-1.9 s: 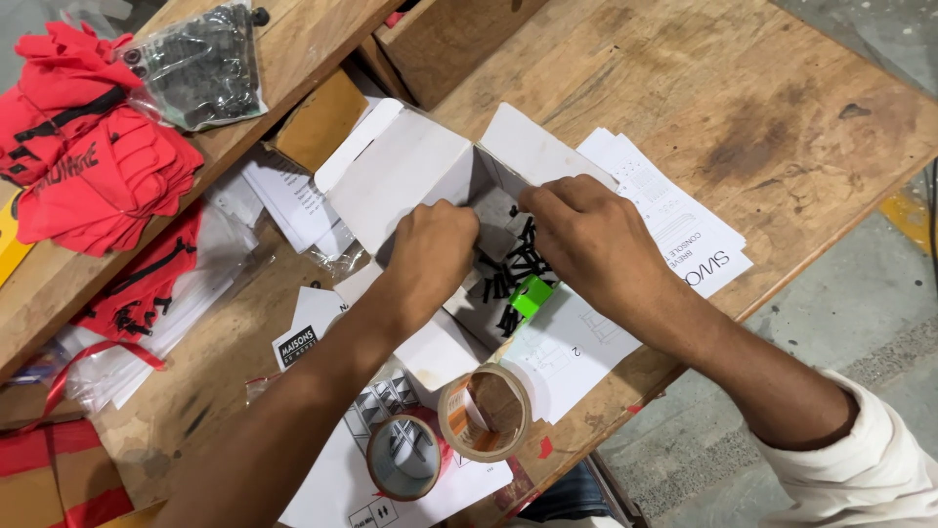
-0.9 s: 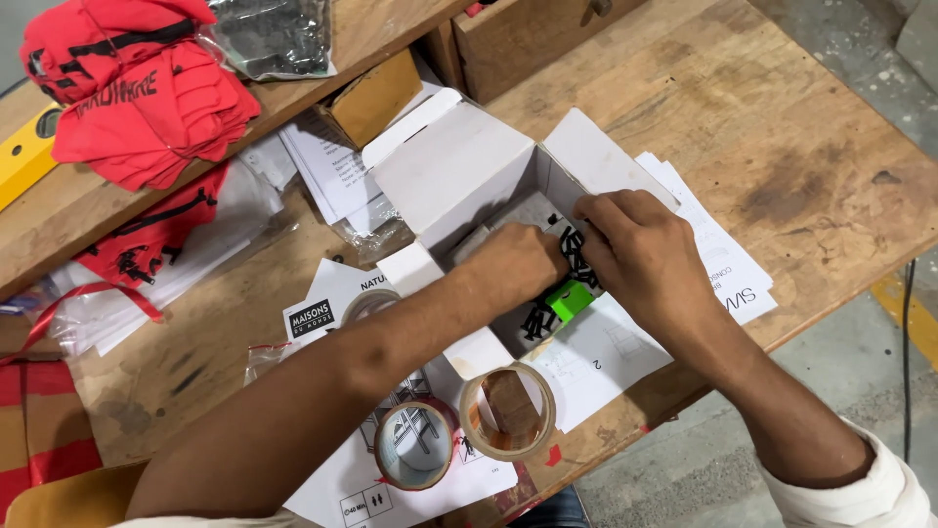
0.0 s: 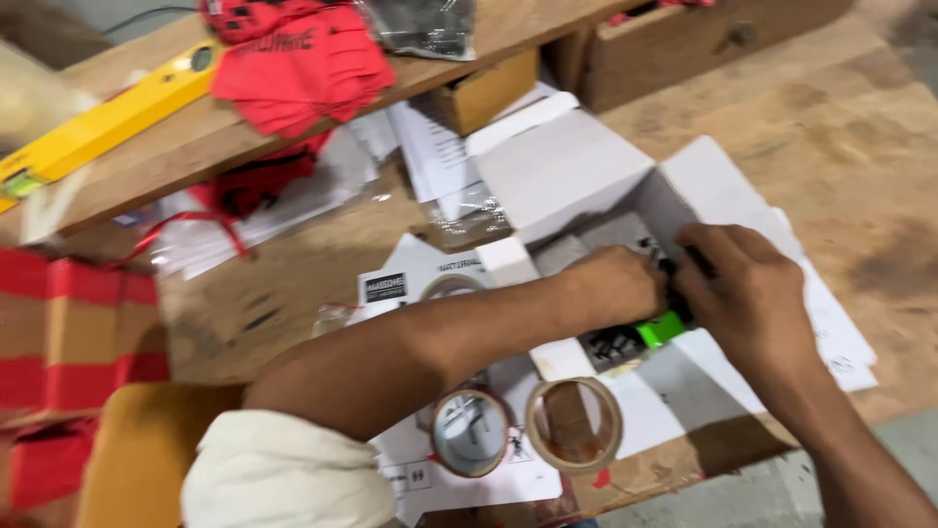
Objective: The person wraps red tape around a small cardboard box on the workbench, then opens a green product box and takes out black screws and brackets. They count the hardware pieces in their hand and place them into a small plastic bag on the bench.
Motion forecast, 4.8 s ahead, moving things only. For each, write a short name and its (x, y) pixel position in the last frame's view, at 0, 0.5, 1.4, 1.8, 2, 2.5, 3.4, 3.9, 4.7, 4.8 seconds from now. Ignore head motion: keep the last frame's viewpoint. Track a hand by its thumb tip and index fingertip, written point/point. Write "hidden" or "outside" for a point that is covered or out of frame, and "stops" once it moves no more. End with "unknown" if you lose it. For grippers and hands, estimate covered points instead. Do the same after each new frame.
large handful of black screws: hidden (631, 269) (518, 300) (480, 319) (488, 321) (496, 330) (501, 339) (479, 358) (470, 368) (474, 369)
left hand: (644, 299)/(639, 301) (629, 288)/(638, 282) (477, 272)/(513, 270) (449, 292)/(474, 292) (458, 296)/(479, 297) (468, 302)/(489, 306) (472, 311)/(497, 312) (457, 332)/(478, 333) (448, 341)/(467, 341) (450, 344)/(471, 343)
right hand: (687, 264)/(688, 235) (697, 265)/(702, 240) (603, 273)/(598, 257) (608, 333)/(614, 310) (596, 329)/(599, 314) (611, 325)/(617, 315) (615, 302)/(627, 292) (630, 307)/(637, 293) (646, 309)/(623, 282) (645, 299)/(627, 286)

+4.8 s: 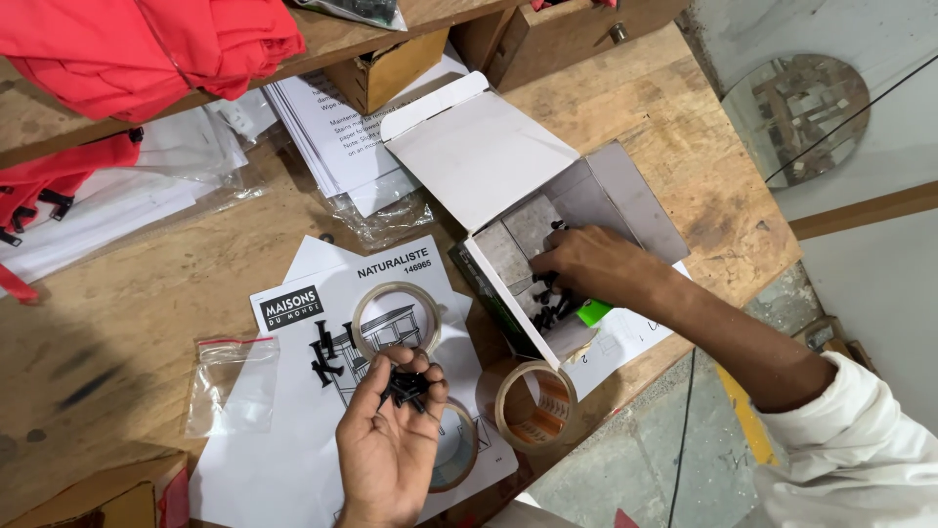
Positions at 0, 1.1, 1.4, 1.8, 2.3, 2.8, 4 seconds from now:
green product box with white interior: (554, 254) (525, 266) (525, 266) (525, 266) (525, 266) (569, 245) (497, 214)
large handful of black screws: (406, 387) (330, 403) (325, 359) (324, 331) (344, 305) stops
left hand: (376, 365)/(403, 359) (296, 386)/(322, 367) (295, 339)/(309, 315) (280, 329)/(301, 298) (315, 387)/(343, 335) (519, 315)/(547, 292) (497, 346)/(483, 303)
right hand: (558, 284)/(540, 273) (569, 245)/(563, 220) (492, 278)/(478, 246) (314, 312)/(324, 306) (536, 244)/(526, 213) (633, 272)/(665, 215) (598, 250)/(590, 174)

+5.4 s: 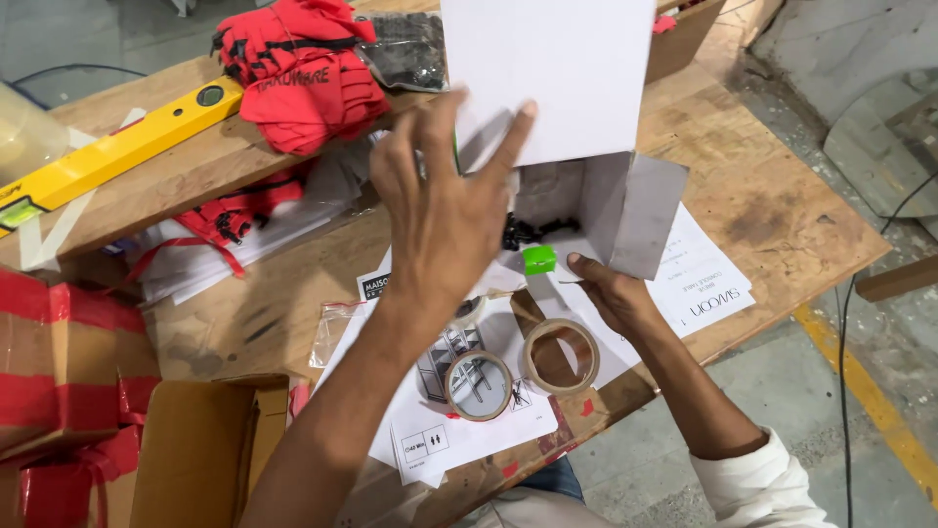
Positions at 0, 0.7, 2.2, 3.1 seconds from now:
green product box with white interior: (564, 198) (486, 172) (419, 211) (476, 196)
left hand: (489, 182)/(530, 121) (399, 211)/(400, 120) (338, 252)/(276, 168) (353, 211)/(353, 130)
right hand: (576, 257)/(578, 237) (543, 220)/(557, 152) (463, 247)/(475, 187) (534, 278)/(588, 187)

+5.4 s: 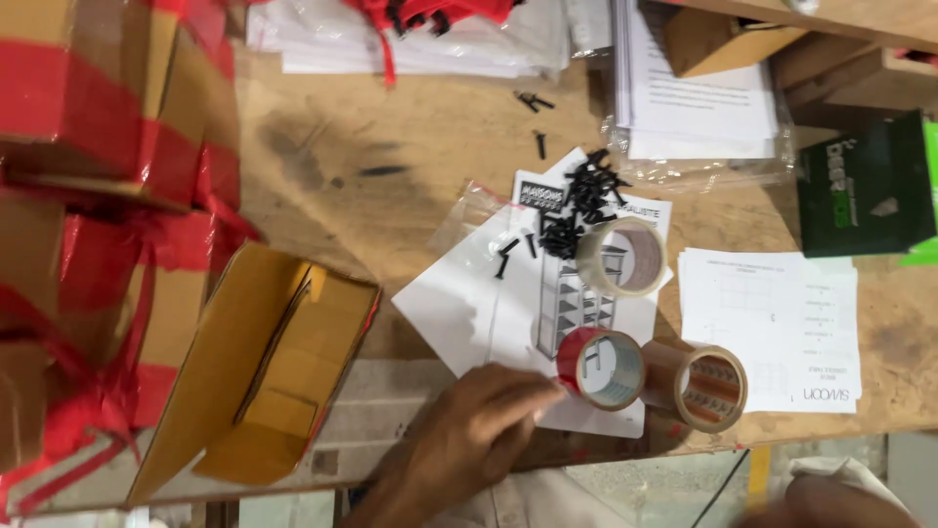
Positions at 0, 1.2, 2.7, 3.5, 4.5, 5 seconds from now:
small handful of black screws: hidden (508, 258) (479, 277) (482, 259) stops
left hand: (535, 416)/(555, 387) (475, 339)/(480, 320) (420, 237)/(490, 232) (423, 222)/(497, 219) stops
right hand: (745, 410)/(730, 373) (522, 263)/(504, 243) (561, 230)/(549, 213) (523, 238)/(496, 181) (508, 215)/(504, 189) (534, 102)/(545, 85)

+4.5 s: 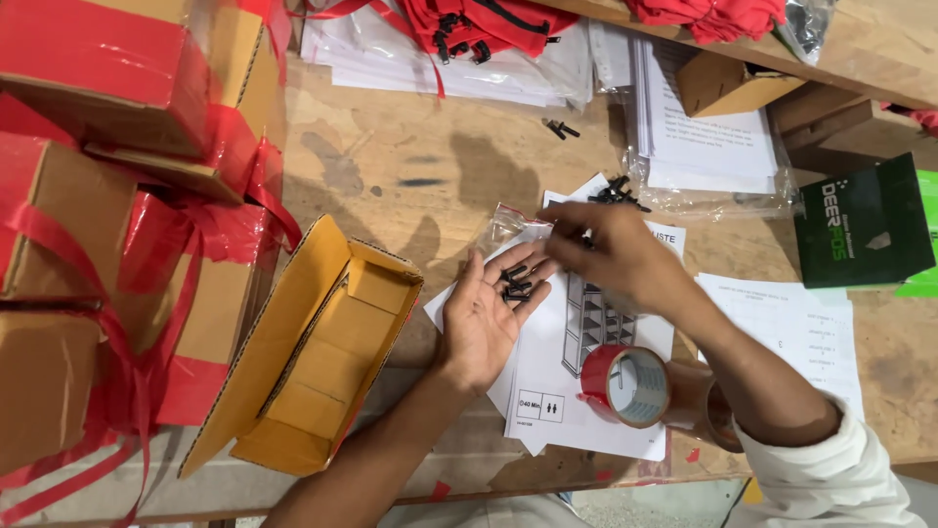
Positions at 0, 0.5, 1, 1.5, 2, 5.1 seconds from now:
right hand: (547, 248)/(541, 223) (561, 148)/(571, 133) (555, 131)/(568, 119) (560, 146)/(574, 123) (538, 262)/(525, 242) unknown

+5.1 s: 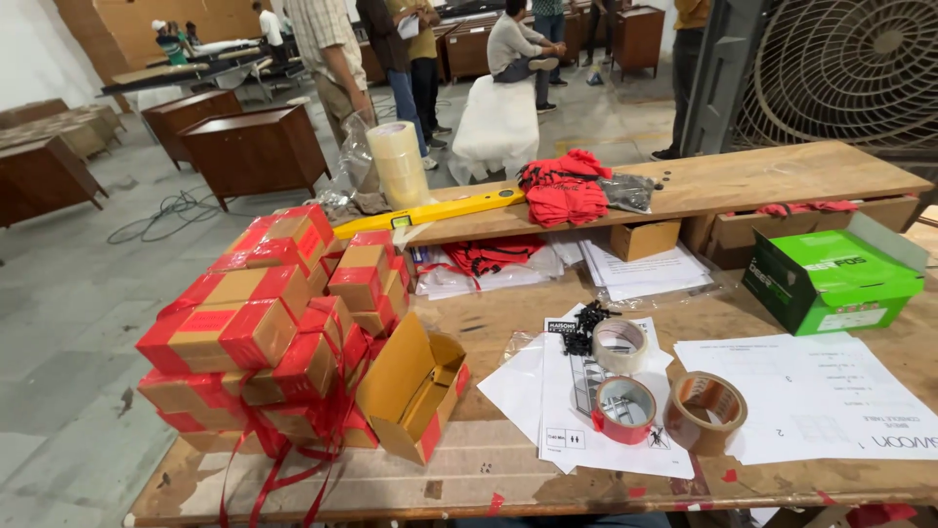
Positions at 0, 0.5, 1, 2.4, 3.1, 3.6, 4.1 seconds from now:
small handful of black screws: hidden hidden hidden (519, 411) (511, 409) (544, 440) (576, 470)

